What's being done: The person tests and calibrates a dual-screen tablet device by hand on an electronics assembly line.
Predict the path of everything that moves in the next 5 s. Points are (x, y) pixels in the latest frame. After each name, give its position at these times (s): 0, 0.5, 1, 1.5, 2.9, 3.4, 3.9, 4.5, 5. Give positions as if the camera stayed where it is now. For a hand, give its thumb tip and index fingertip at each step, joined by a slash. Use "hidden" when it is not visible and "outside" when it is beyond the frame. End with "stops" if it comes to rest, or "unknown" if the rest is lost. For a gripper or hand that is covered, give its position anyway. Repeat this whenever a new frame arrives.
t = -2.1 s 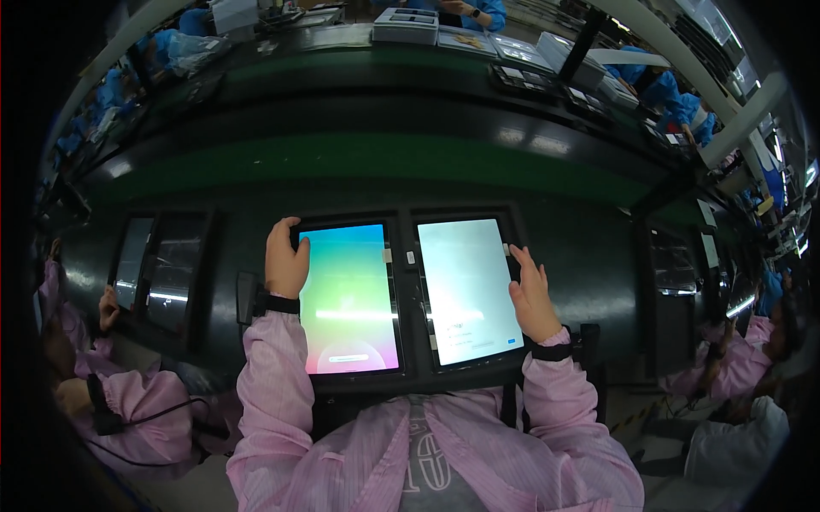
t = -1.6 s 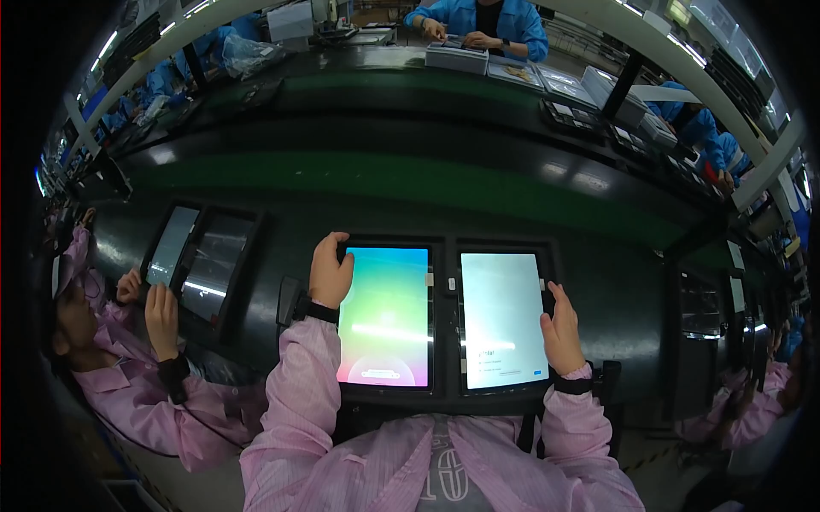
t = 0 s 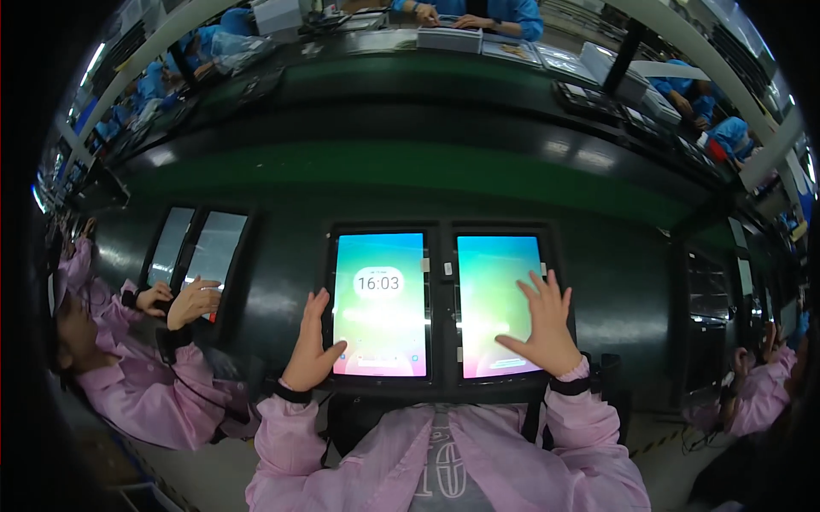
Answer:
left hand: (337, 336)/(320, 289) (337, 357)/(325, 305) (339, 359)/(329, 307) (328, 363)/(324, 304) (372, 289)/(394, 244) (371, 295)/(394, 264) (375, 294)/(396, 265) (382, 298)/(409, 273) (339, 321)/(359, 296)
right hand: (500, 334)/(527, 281) (475, 359)/(462, 303) (483, 353)/(464, 303) (479, 353)/(464, 305) (508, 316)/(525, 268) (510, 311)/(532, 277) (508, 313)/(526, 278) (511, 315)/(534, 284) (492, 345)/(499, 315)

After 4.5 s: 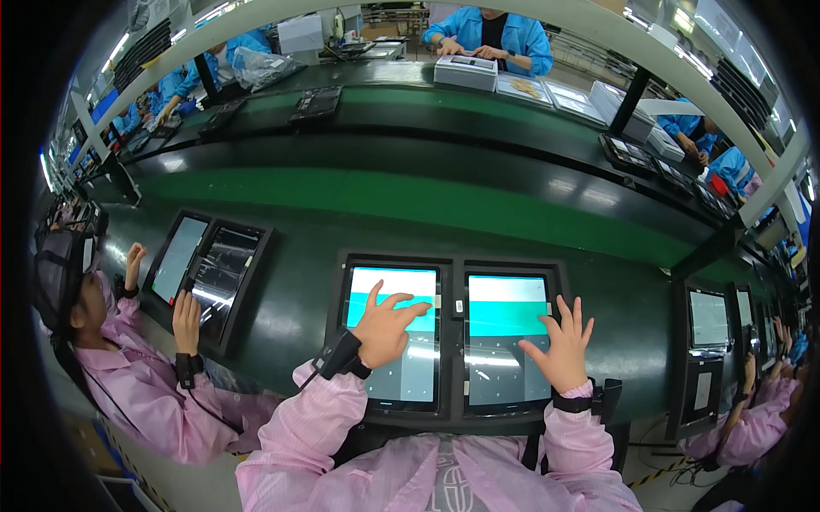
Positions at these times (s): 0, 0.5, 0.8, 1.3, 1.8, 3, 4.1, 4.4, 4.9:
left hand: (394, 329)/(422, 306) (351, 348)/(373, 326) (337, 343)/(353, 322) (386, 325)/(414, 306) (385, 324)/(408, 307) (338, 293)/(344, 262) (334, 298)/(333, 256) (337, 298)/(338, 256) (337, 299)/(341, 256)
right hand: (517, 350)/(540, 321) (498, 378)/(507, 351) (491, 380)/(499, 345) (523, 348)/(546, 308) (514, 352)/(541, 315) (515, 336)/(537, 300) (475, 327)/(491, 277) stops

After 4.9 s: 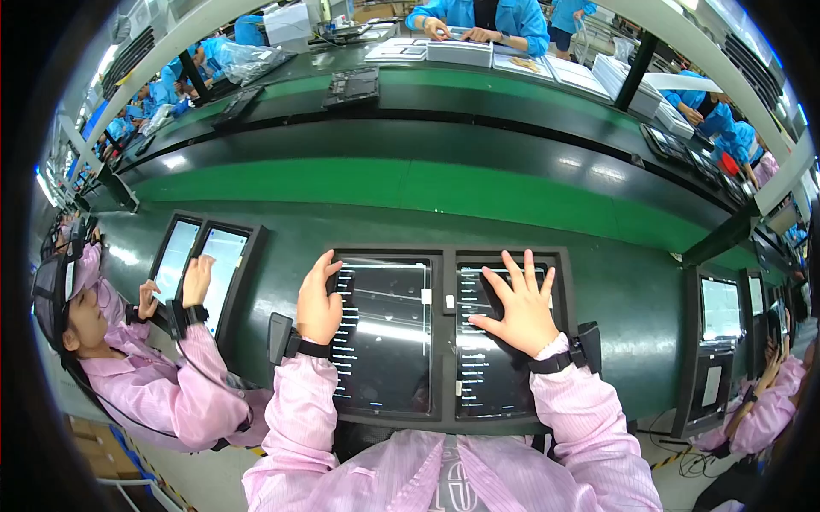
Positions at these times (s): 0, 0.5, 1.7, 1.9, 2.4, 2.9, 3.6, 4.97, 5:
left hand: (328, 295)/(329, 252) (347, 275)/(352, 264) (344, 285)/(327, 246) (339, 343)/(316, 291) (333, 383)/(318, 323) (330, 370)/(307, 311) (342, 312)/(335, 266) (331, 384)/(323, 330) (331, 383)/(323, 330)
right hand: (474, 320)/(490, 269) (479, 321)/(484, 265) (475, 358)/(472, 282) (476, 390)/(448, 318) (476, 398)/(437, 333) (475, 341)/(482, 278) (478, 330)/(487, 278) (462, 369)/(461, 293) (466, 356)/(472, 283)

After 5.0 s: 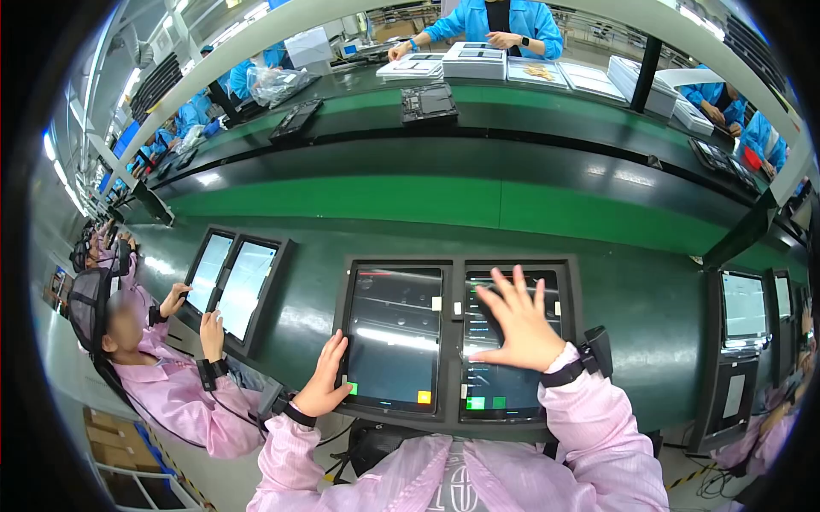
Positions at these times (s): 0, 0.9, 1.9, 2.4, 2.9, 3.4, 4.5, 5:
left hand: (348, 387)/(342, 337) (354, 326)/(339, 284) (347, 353)/(334, 306) (341, 332)/(338, 292) (338, 326)/(333, 285) (338, 325)/(331, 283) (341, 327)/(330, 284) (340, 377)/(322, 337)
right hand: (474, 363)/(479, 294) (476, 353)/(487, 289) (476, 362)/(484, 301) (476, 365)/(481, 305) (499, 314)/(517, 267) (529, 316)/(541, 277) (553, 294)/(560, 265) (542, 318)/(563, 271)

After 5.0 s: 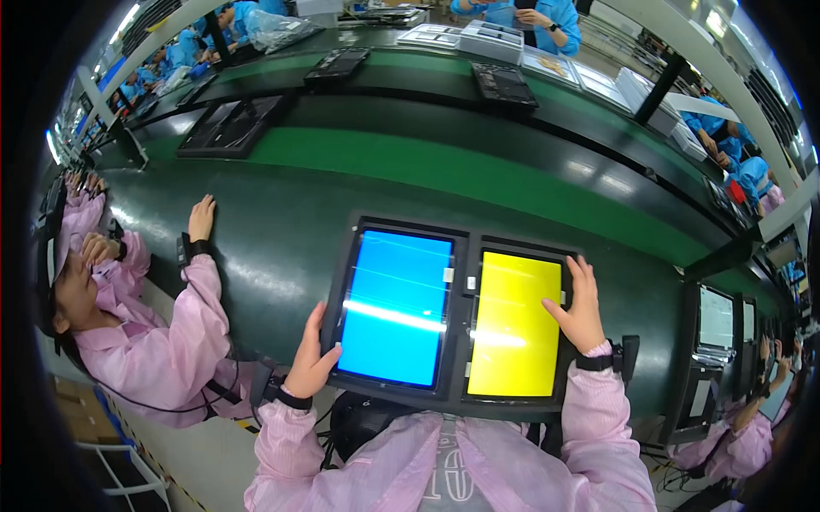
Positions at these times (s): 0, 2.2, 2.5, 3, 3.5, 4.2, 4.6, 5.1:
left hand: (338, 348)/(319, 303) (350, 416)/(349, 397) (354, 408)/(354, 391) (354, 406)/(352, 394) (360, 423)/(354, 416) (369, 414)/(348, 395) (367, 411)/(354, 395) (358, 405)/(355, 389)
right hand: (548, 302)/(573, 260) (380, 441)/(356, 434) (376, 438)/(365, 424) (385, 439)/(367, 419) (382, 440)/(361, 413) (377, 427)/(354, 403) (375, 426)/(354, 399) (373, 425)/(353, 385)

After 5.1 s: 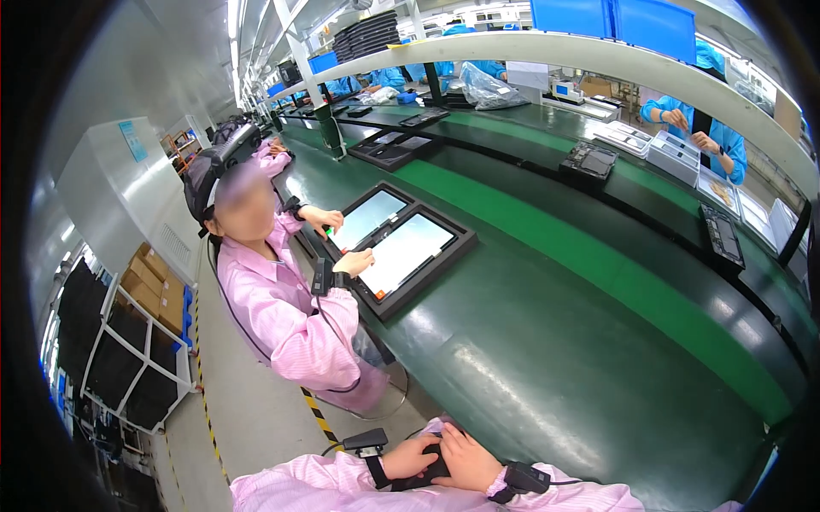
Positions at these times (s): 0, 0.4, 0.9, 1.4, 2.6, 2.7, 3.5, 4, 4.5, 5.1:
left hand: (437, 457)/(441, 443) (436, 458)/(439, 436) (446, 460)/(440, 425) (448, 458)/(442, 423) (441, 456)/(445, 427) (439, 459)/(441, 432) (437, 444)/(442, 436) (433, 440)/(437, 438) (425, 448)/(419, 444) (431, 449)/(427, 448)
right hand: (436, 479)/(444, 439) (429, 480)/(442, 436) (432, 466)/(439, 431) (430, 473)/(442, 434) (439, 455)/(443, 436) (442, 452)/(440, 437) (429, 437)/(433, 429) (443, 446)/(439, 435) stops

